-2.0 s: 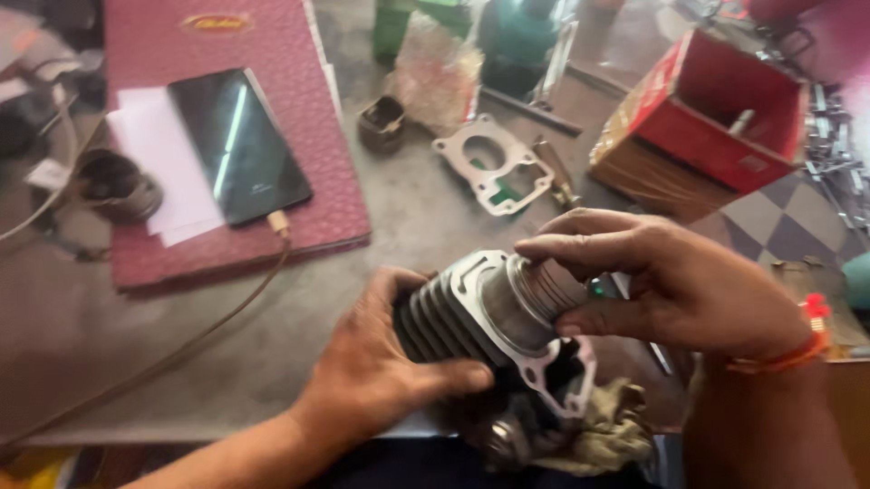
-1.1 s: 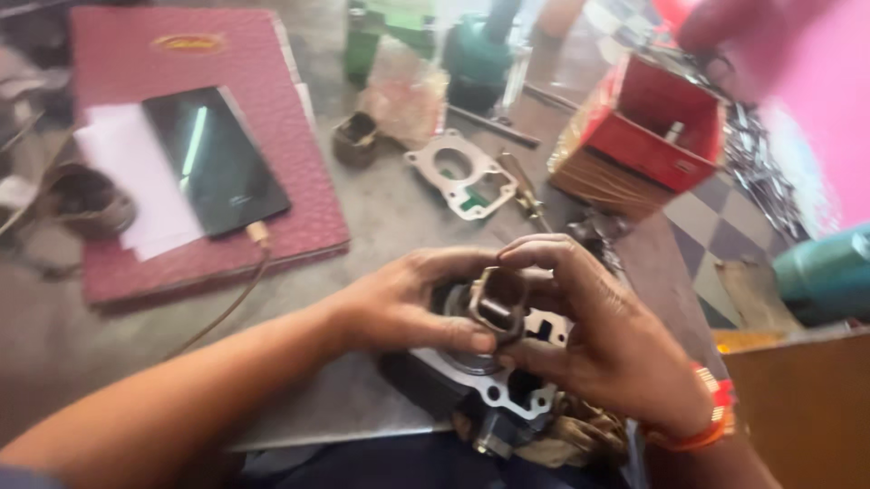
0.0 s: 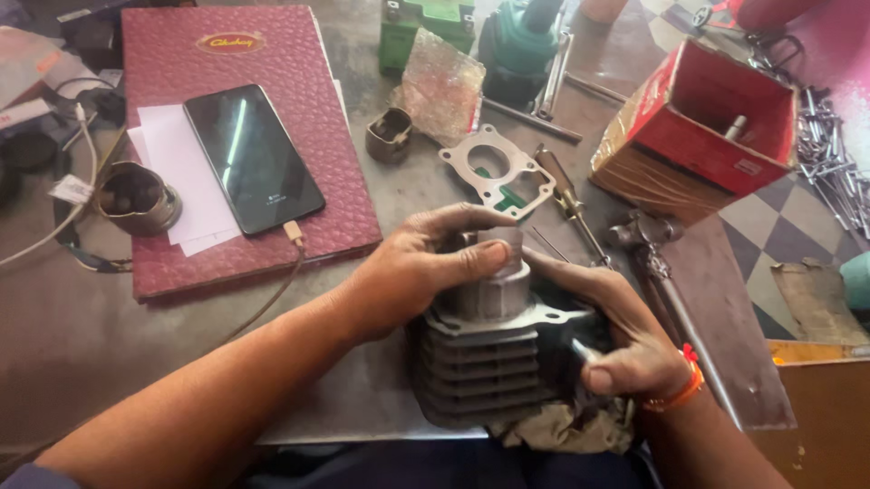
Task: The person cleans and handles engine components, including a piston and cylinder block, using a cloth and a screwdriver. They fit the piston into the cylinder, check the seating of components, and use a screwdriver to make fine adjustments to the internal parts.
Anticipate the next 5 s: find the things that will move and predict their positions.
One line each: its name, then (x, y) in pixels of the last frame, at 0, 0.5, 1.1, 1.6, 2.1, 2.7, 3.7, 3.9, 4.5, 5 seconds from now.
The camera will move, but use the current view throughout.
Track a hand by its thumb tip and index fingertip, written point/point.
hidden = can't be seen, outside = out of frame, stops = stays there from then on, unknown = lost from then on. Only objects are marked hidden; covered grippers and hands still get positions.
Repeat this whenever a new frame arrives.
finned engine cylinder block: (492, 356) (496, 389) (496, 367) (508, 371) (493, 364) (493, 376) (490, 386) (491, 386) (488, 389) (478, 388)
metal piston with pin: (498, 250) (503, 289) (501, 300) (513, 320) (499, 303) (507, 308) (503, 307) (504, 307) (505, 314) (501, 315)
green-handled screwdriver: (582, 277) (582, 277) (582, 277) (582, 277) (582, 277) (606, 286) (667, 332) (653, 318) (651, 352) (631, 356)
left hand: (503, 252)/(518, 230) (487, 290)/(525, 265) (486, 313)/(525, 278) (498, 335)/(536, 298) (487, 315)/(529, 280) (490, 317)/(533, 274) (488, 326)/(526, 278) (489, 328)/(527, 280) (481, 318)/(523, 285) (478, 311)/(525, 286)
right hand: (593, 378)/(529, 257) (601, 429)/(532, 290) (617, 356)/(569, 253) (546, 218)/(539, 210) (627, 282)/(621, 265) (637, 310)/(642, 300) (758, 341)/(712, 331) (745, 344)/(699, 323) (705, 352)/(674, 318) (641, 330)/(638, 306)

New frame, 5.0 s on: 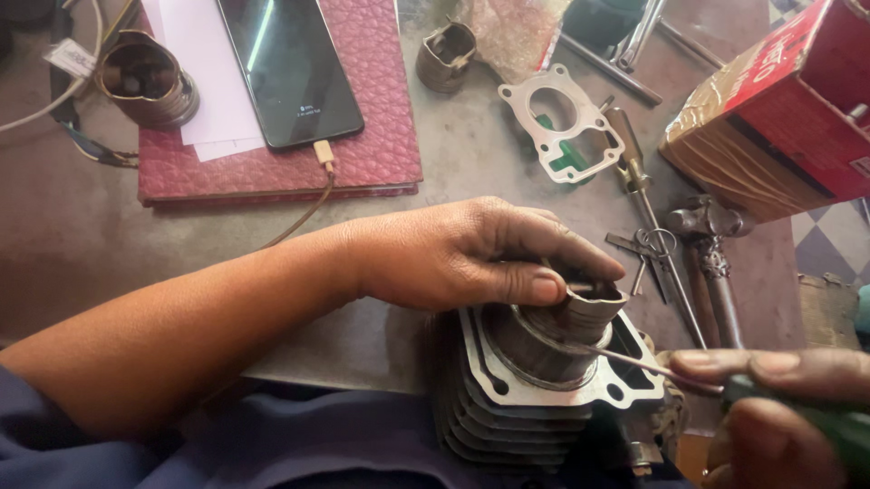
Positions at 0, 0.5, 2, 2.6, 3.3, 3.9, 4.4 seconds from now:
finned engine cylinder block: (537, 387) (557, 386) (505, 376) (510, 374) (552, 351) (526, 370) (514, 388)
metal piston with pin: (582, 307) (591, 308) (580, 321) (579, 325) (590, 258) (591, 282) (572, 315)
green-handled screwdriver: (741, 391) (732, 265) (624, 232) (624, 232) (624, 232) hidden hidden
left hand: (557, 298)/(616, 277) (545, 368)/(630, 286) (514, 376)/(556, 283) (516, 382)/(565, 291) (566, 347)/(569, 249) (603, 387)/(529, 264) (503, 399)/(560, 255)
right hand: (740, 354)/(738, 323) (701, 261)/(727, 250) (568, 378)/(558, 303) (574, 382)/(565, 311) (586, 410)/(630, 235) (612, 367)/(546, 223) (609, 367)/(526, 251)

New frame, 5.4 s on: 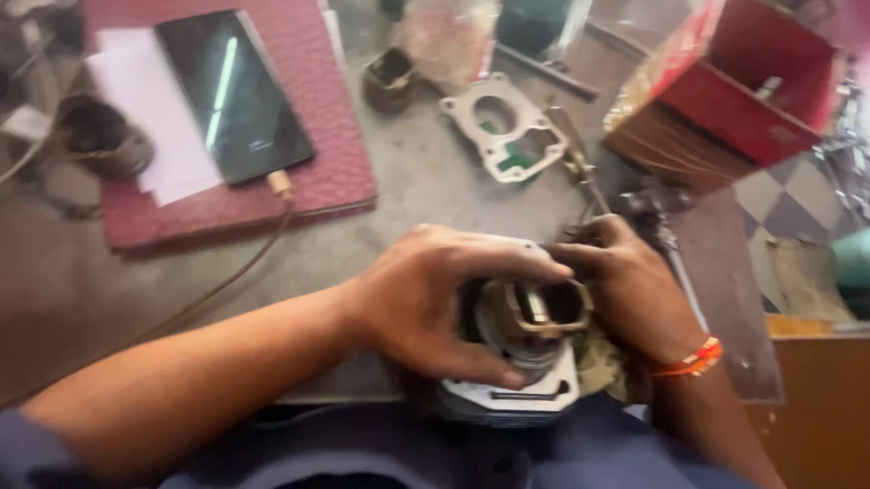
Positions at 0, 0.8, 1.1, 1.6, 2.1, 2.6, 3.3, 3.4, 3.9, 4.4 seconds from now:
finned engine cylinder block: (503, 374) (496, 355) (508, 376) (492, 357) (494, 357) (491, 357) (494, 359) (495, 359) (492, 358) (478, 361)
green-handled screwdriver: hidden (699, 467) (673, 484) (627, 481) (625, 476) (628, 461) (600, 451) (598, 451) outside outside
left hand: (510, 385)/(555, 274) (519, 378)/(540, 268) (514, 362)/(560, 265) (490, 342)/(555, 279) (493, 343)/(555, 276) (491, 347)/(557, 277) (485, 353)/(548, 277) (488, 352)/(549, 276) (487, 354)/(549, 279) (476, 335)/(595, 277)
right hand: (577, 273)/(549, 247) (730, 477)/(740, 424) outside/(698, 456) outside/(646, 458) outside/(642, 451) outside/(636, 433) outside/(639, 472) outside/(624, 465) (594, 474)/(609, 471) (618, 477)/(623, 465)

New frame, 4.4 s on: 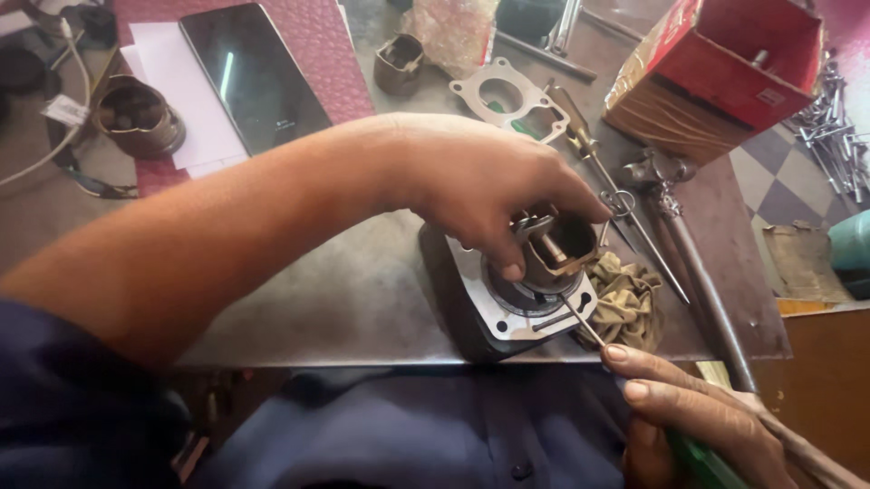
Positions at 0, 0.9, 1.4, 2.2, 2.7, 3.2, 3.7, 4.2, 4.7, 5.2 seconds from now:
finned engine cylinder block: (506, 302) (510, 300) (517, 300) (524, 292) (514, 298) (509, 297) stops
metal piston with pin: (555, 250) (544, 244) (533, 240) (532, 239) (521, 241) stops
green-handled screwdriver: (666, 428) (633, 294) (618, 236) (607, 420) (621, 399) (598, 364) (597, 368) (600, 370) stops
left hand: (503, 277)/(612, 217) (492, 278)/(565, 233) (522, 291)/(549, 205) (520, 294)/(564, 198) (506, 293)/(551, 197) stops
right hand: (644, 396)/(647, 380) (526, 356)/(574, 234) (578, 302)/(559, 186) (627, 430)/(627, 392) (630, 424)/(607, 370) (606, 392)/(590, 346) (604, 389)/(584, 350) (610, 394)/(584, 353) (604, 392)/(581, 351) (608, 399)/(587, 361)

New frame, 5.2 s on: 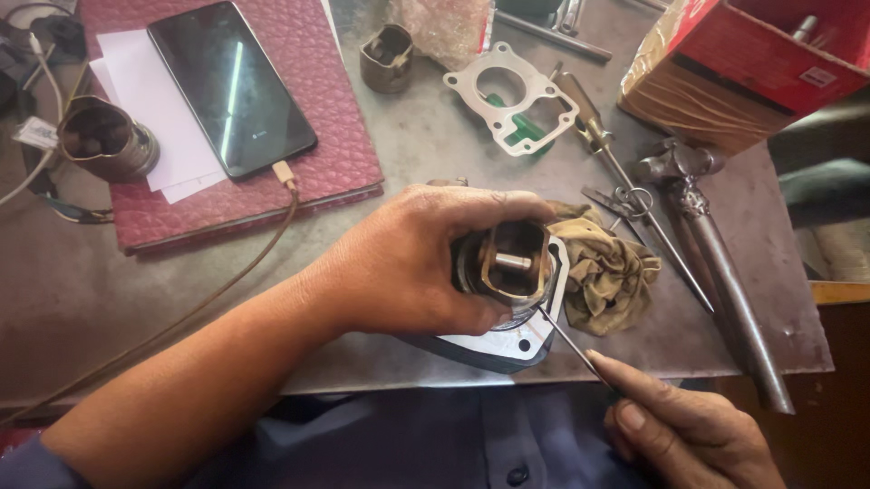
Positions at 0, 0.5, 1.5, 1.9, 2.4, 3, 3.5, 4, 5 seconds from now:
finned engine cylinder block: (496, 326) (491, 325) (491, 324) (488, 327) (482, 327) (460, 329) (453, 328) (443, 322) (497, 317)
metal piston with pin: (513, 262) (507, 262) (507, 262) (506, 265) (508, 262) (498, 267) (490, 271) (482, 268) (507, 265)
green-handled screwdriver: (612, 390) (610, 388) (606, 385) (605, 383) (609, 287) (591, 301) stops
left hand: (495, 317)/(551, 209) (489, 314)/(547, 210) (489, 318)/(543, 211) (487, 317)/(545, 216) (491, 319)/(541, 211) (486, 327)/(473, 117) (452, 326)/(486, 146) (457, 336)/(488, 162) (522, 330)/(536, 210)
right hand: (624, 413)/(602, 371) (622, 412)/(604, 370) (620, 409)/(602, 367) (617, 411)/(598, 364) (597, 300)/(604, 261) (492, 323)/(474, 194) (482, 328)/(475, 214) (494, 345)/(493, 190) (553, 290)/(548, 198)

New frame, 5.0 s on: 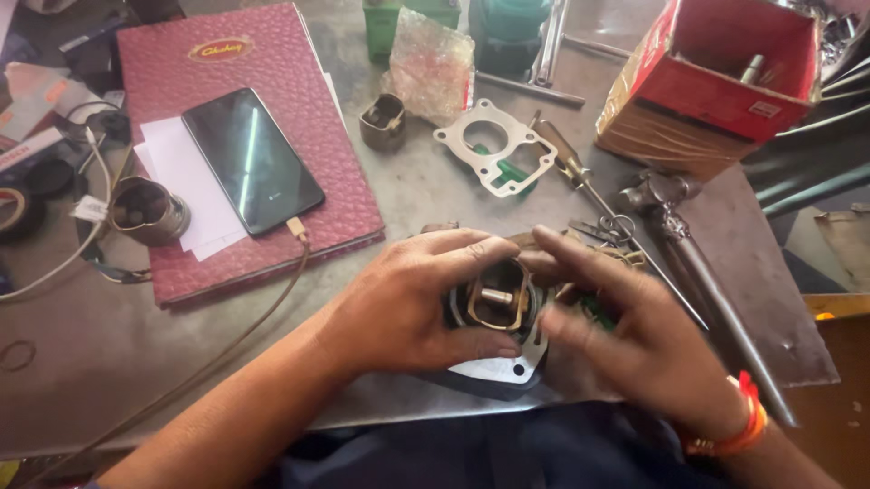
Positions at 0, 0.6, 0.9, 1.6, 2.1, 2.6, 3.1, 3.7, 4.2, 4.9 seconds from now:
finned engine cylinder block: (489, 342) (479, 351) (487, 357) (493, 360) (487, 337) (483, 326) (505, 237) (492, 242) stops
metal piston with pin: (496, 296) (501, 300) (496, 304) (498, 317) (490, 297) (517, 266) hidden hidden hidden hidden
left hand: (513, 353)/(518, 247) (488, 361)/(480, 339) (499, 372)/(487, 340) (497, 382)/(465, 359) (481, 364)/(495, 246) (509, 316)/(508, 225) (467, 213)/(488, 184) (442, 198)/(473, 192) (446, 209)/(481, 193) (438, 211)/(477, 196)
right hand: (540, 317)/(532, 236) (494, 355)/(488, 247) (517, 273)/(491, 246) (501, 282)/(482, 252) (540, 356)/(556, 241) (508, 386)/(547, 232) (588, 204)/(527, 195) (580, 245)/(543, 186) (549, 217)/(510, 201) (544, 219)/(500, 203)

